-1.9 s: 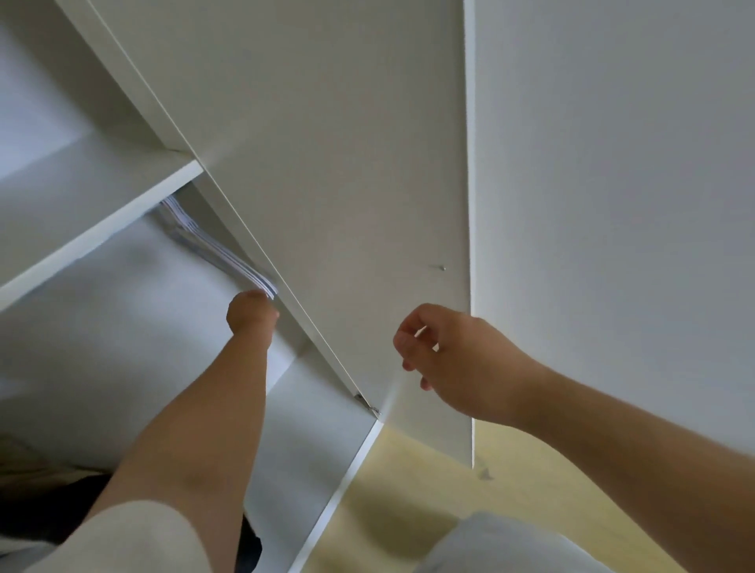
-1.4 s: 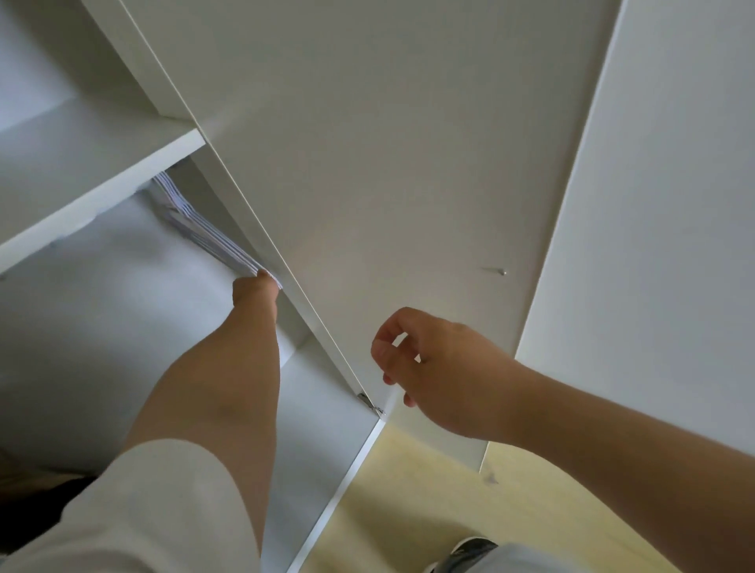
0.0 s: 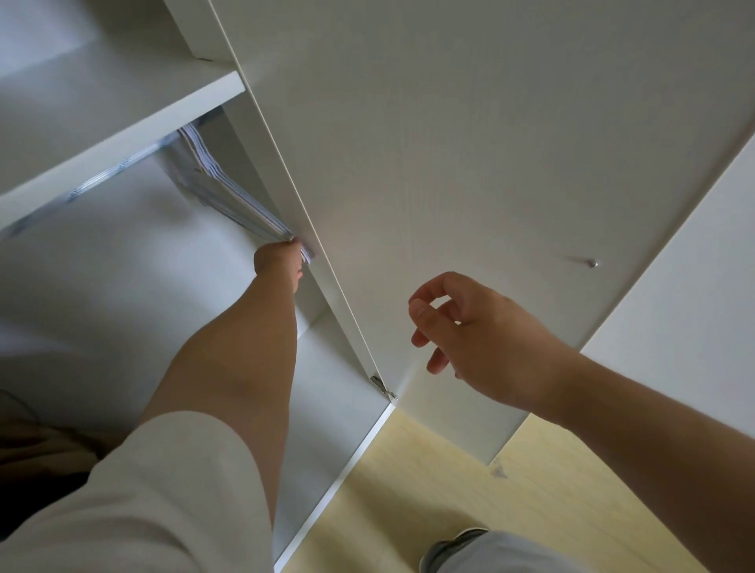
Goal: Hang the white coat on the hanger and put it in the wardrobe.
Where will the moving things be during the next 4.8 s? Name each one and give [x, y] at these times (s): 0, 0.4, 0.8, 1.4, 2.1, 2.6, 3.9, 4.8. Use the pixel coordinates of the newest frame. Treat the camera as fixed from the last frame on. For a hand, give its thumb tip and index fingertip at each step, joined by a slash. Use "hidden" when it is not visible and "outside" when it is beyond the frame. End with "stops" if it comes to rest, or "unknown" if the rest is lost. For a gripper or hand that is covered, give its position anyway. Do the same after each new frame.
pink wire hanger: [230, 201] [227, 202] [186, 218] [150, 244] [367, 552] outside hidden hidden
left hand: [298, 240]/[298, 250] [282, 241]/[287, 245] [271, 252]/[280, 261] [240, 288]/[250, 293] [342, 362]/[298, 383] outside unknown
right hand: [411, 296]/[409, 309] [397, 295]/[395, 307] [378, 314]/[377, 325] [375, 360]/[373, 372] [460, 444]/[456, 445] outside unknown

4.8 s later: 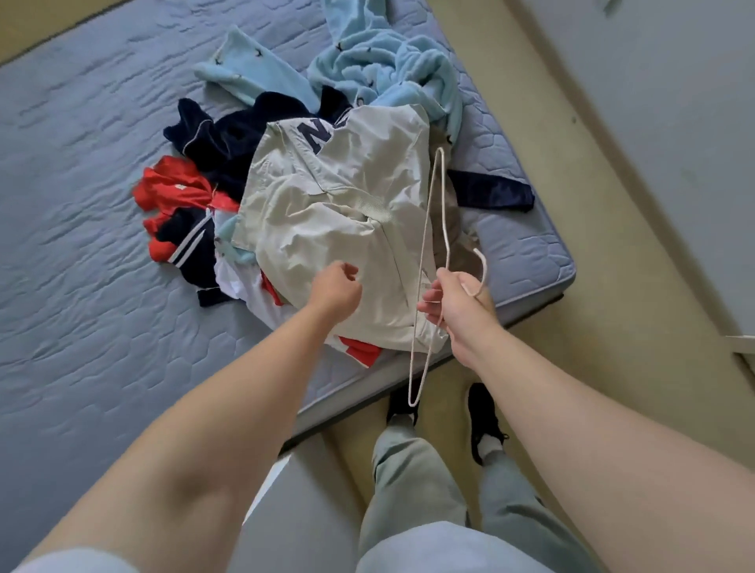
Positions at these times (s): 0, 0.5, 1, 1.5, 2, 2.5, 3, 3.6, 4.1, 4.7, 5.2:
pink wire hanger: [433, 278] [417, 268] [421, 272] [414, 278] [430, 274] [707, 361] hidden outside hidden hidden hidden
white zip coat with navy lettering: [342, 225] [342, 216] [345, 220] [348, 223] [366, 235] [412, 265] [611, 259] outside outside outside outside
left hand: [350, 282]/[355, 271] [343, 229]/[344, 215] [343, 208]/[341, 180] [338, 177]/[340, 171] [387, 173]/[384, 168] [648, 74]/[567, 77] unknown
right hand: [441, 272]/[434, 287] [421, 273]/[413, 281] [426, 276]/[418, 284] [421, 285]/[412, 294] [434, 282]/[422, 298] [723, 358]/[683, 376] unknown

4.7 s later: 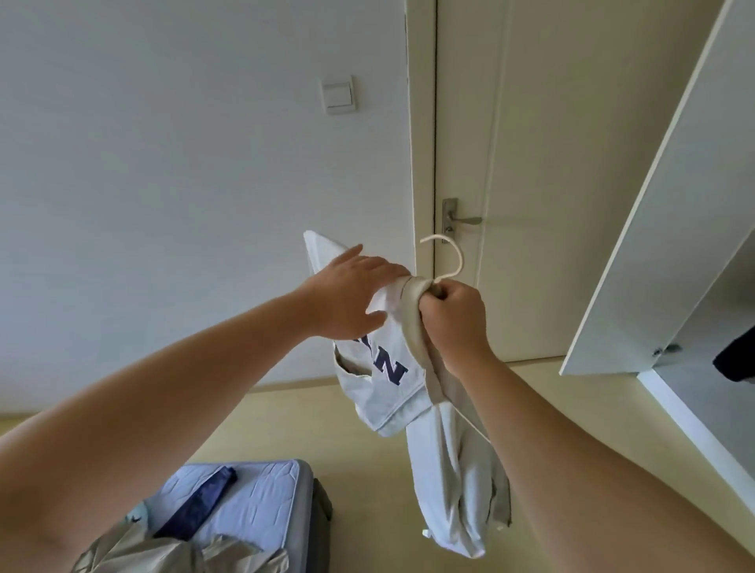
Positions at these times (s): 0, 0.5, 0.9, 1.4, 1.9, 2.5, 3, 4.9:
pink wire hanger: [425, 325] [426, 344] [374, 336] [350, 294] [373, 276] [525, 304] [676, 305] outside
white zip coat with navy lettering: [413, 396] [391, 401] [368, 413] [362, 383] [384, 393] [499, 387] [639, 392] outside
left hand: [380, 312]/[400, 280] [412, 302]/[390, 292] [363, 311]/[332, 288] [360, 297]/[304, 304] [379, 270]/[337, 298] [529, 302]/[478, 311] [671, 301]/[620, 303] outside
right hand: [427, 299]/[439, 315] [438, 349]/[420, 338] [428, 353]/[441, 370] [442, 278]/[451, 275] [452, 283]/[453, 276] [595, 320]/[579, 312] [719, 329]/[695, 319] outside

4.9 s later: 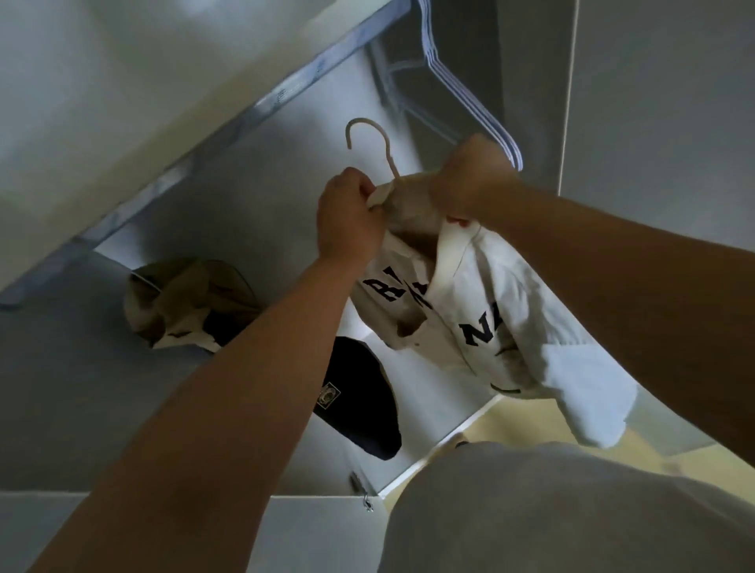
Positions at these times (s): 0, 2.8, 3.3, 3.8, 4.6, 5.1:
pink wire hanger: [403, 213] hidden hidden hidden [324, 207] [324, 207]
white zip coat with navy lettering: [460, 301] [352, 240] [348, 248] [344, 257] [354, 248] [362, 250]
right hand: [449, 194]/[449, 200] [356, 150]/[360, 148] unknown

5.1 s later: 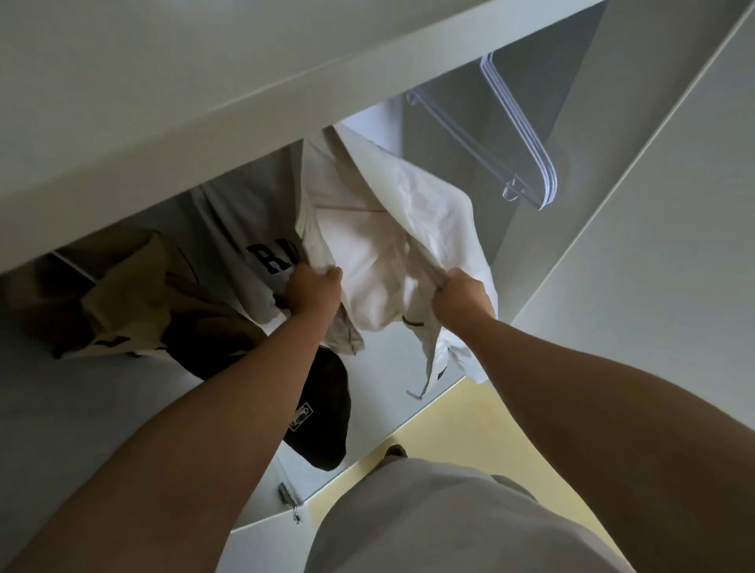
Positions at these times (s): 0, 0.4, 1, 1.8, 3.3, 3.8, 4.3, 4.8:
white zip coat with navy lettering: [366, 254] [357, 254] [377, 269] [387, 288] [391, 300] [397, 304] [402, 301] [403, 316]
left hand: [339, 269]/[324, 273] [361, 350]/[358, 336] [416, 382]/[407, 380] [413, 350]/[411, 352] [382, 351]/[377, 345] [390, 348]/[387, 345] [397, 350]/[396, 349] [403, 354]/[400, 362]
right hand: [445, 291]/[444, 286] [432, 296]/[437, 308] [411, 312]/[418, 311] [424, 374]/[420, 379] [410, 378]/[411, 372] [410, 375]/[412, 372] [405, 371]/[406, 364] [404, 368]/[410, 369]

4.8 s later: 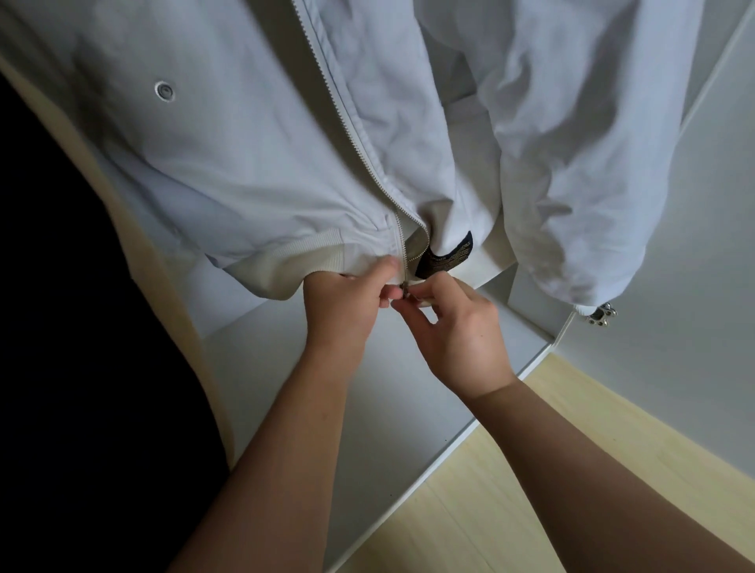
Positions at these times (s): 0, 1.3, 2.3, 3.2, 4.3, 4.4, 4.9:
white zip coat with navy lettering: [377, 136] [368, 150] [371, 155] [374, 156] [359, 112] [359, 113] [344, 92]
left hand: [394, 263]/[389, 278] [386, 262]/[371, 271] [385, 265]/[356, 280] [374, 284]/[352, 300] [333, 285]/[332, 317] [339, 294]/[313, 333] [330, 260]/[322, 268]
right hand: [401, 299]/[418, 300] [398, 297]/[411, 299] [394, 296]/[410, 300] [397, 299]/[406, 304] [349, 229]/[359, 229] [346, 229]/[358, 228] [347, 240]/[347, 243]

